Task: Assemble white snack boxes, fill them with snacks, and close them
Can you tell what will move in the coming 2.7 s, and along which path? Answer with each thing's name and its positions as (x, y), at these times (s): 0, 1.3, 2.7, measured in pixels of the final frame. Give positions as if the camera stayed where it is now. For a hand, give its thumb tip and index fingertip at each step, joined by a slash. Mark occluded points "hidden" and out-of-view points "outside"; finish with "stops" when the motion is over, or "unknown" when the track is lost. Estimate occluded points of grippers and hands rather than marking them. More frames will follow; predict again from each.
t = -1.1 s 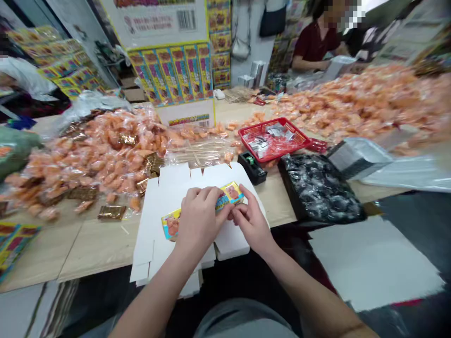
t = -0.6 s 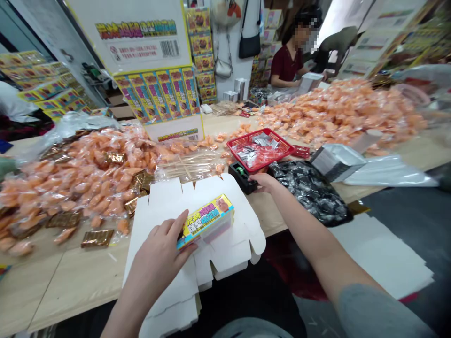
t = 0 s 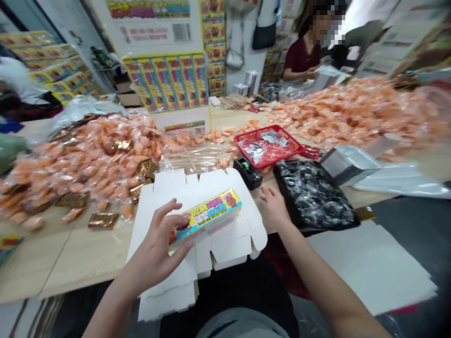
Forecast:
yellow printed snack box: (206, 218) (209, 216) outside
left hand: (189, 236)/(190, 221) (192, 233)/(186, 225) (106, 258)/(112, 257)
right hand: (264, 186)/(262, 187) (205, 243)/(214, 207) (159, 305)/(165, 258)

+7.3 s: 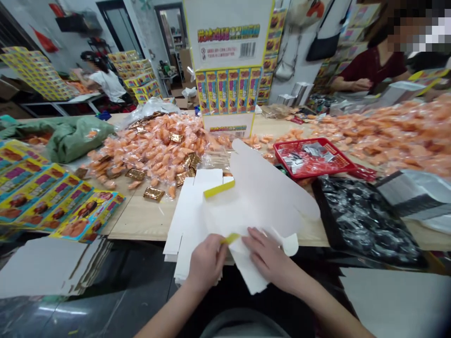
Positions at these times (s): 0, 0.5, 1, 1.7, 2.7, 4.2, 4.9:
folding snack box, white inside and printed outside: (250, 214) (246, 204) (243, 206) (245, 208) (206, 202) (230, 202) (231, 200)
left hand: (224, 250)/(226, 246) (226, 270)/(233, 244) (230, 233)/(228, 226) (233, 243)/(232, 246) (222, 238)/(229, 231) (233, 236)/(234, 233) (247, 222)/(249, 227)
right hand: (258, 255)/(250, 244) (267, 214)/(253, 224) (257, 228)/(258, 225) (243, 241)/(243, 241) (238, 163)/(235, 161) (265, 220)/(258, 213) (417, 191)/(409, 190)

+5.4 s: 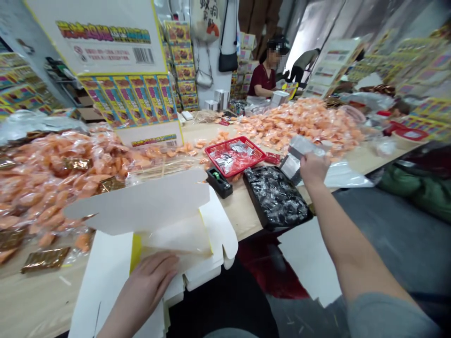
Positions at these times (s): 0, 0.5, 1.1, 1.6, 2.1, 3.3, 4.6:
foil tray: (302, 147) (176, 241) (165, 250) (164, 255) stops
wrapped black disc: hidden hidden (186, 229) (192, 236) stops
gold-brown sauce packet: (46, 259) (46, 259) (46, 259) (98, 257) (153, 256) (165, 257) (165, 257)
left hand: (173, 271)/(179, 261) (172, 272)/(181, 269) (158, 287)/(159, 265) (16, 266)/(20, 253) (109, 289)/(110, 259) (135, 284)/(123, 258) (164, 284)/(166, 248)
right hand: (299, 160)/(299, 163) (267, 184)/(274, 181) (184, 239)/(187, 232) (193, 237)/(189, 230) (136, 256)/(129, 252) (160, 234)/(155, 233) (228, 155)/(228, 158)

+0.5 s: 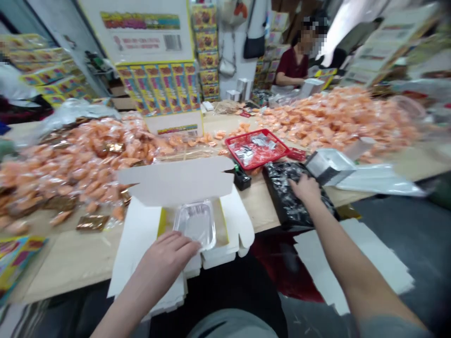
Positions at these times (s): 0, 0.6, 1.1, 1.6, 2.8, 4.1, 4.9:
foil tray: (195, 223) (184, 230) stops
gold-brown sauce packet: (92, 223) (92, 223) (130, 227) (174, 233) (184, 236) stops
left hand: (194, 249)/(201, 248) (180, 259)/(180, 242) (72, 224)/(75, 215) (141, 253)/(142, 229) (162, 253)/(153, 230) (183, 258)/(187, 228) (190, 256)/(188, 227)
right hand: (289, 180)/(296, 178) (203, 222)/(206, 217) (212, 221)/(208, 215) (164, 229)/(158, 225) (182, 215)/(177, 213) (248, 148)/(248, 150) (215, 247)/(203, 233)

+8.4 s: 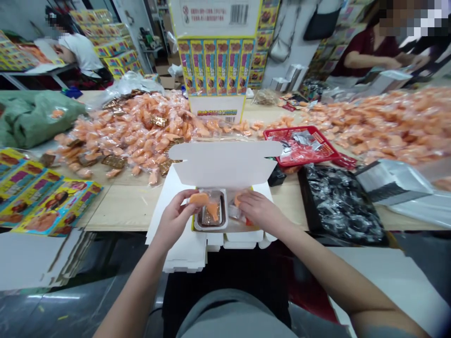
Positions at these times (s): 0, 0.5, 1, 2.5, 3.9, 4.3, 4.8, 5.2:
folding snack box, white inside and printed outside: (225, 197) (225, 197) (228, 195) (233, 203) (221, 192) (220, 192) stops
wrapped orange drumstick candy: (200, 199) (242, 207) (248, 206) hidden hidden hidden hidden hidden
wrapped orange drumstick candy: (240, 200) (248, 196) (248, 196) hidden hidden hidden hidden hidden
left hand: (197, 201)/(197, 192) (239, 226)/(248, 216) (193, 178)/(190, 168) (203, 212)/(205, 188) (181, 181)/(184, 165) (180, 181)/(188, 172) (179, 187)/(184, 176) (176, 179)/(183, 171)
right hand: (242, 207)/(238, 209) (279, 206)/(272, 202) (258, 177)/(252, 174) (254, 213)/(254, 193) (245, 195)/(245, 180) (245, 195)/(246, 178) (245, 195)/(247, 179) (241, 197)/(244, 182)

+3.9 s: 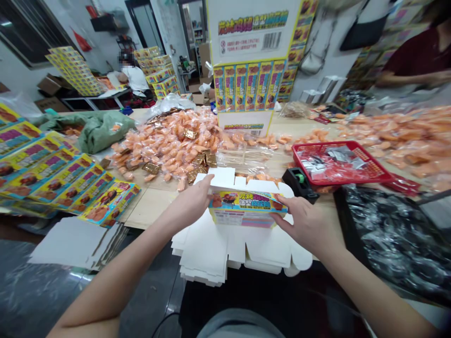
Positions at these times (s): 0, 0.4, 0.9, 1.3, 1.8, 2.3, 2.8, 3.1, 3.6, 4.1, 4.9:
folding snack box, white inside and printed outside: (247, 207) (245, 207) (245, 209) (243, 208) (242, 208) (241, 218) (246, 208) stops
left hand: (209, 192)/(213, 177) (209, 192)/(215, 184) (207, 197)/(212, 187) (205, 190)/(211, 182) (202, 195)/(205, 180) (220, 242)/(221, 218) (248, 213)/(274, 201) (249, 212)/(273, 200) (252, 216)/(266, 211) (265, 216)/(274, 207) (265, 227)/(268, 191)
right hand: (273, 213)/(274, 198) (272, 213)/(275, 196) (272, 213)/(276, 198) (268, 215)/(272, 200) (266, 215)/(273, 201) (276, 203)/(276, 200) (318, 186)/(317, 188) (319, 189)/(319, 193) (313, 215)/(305, 208) (276, 215)/(283, 196) (309, 184)/(310, 190)

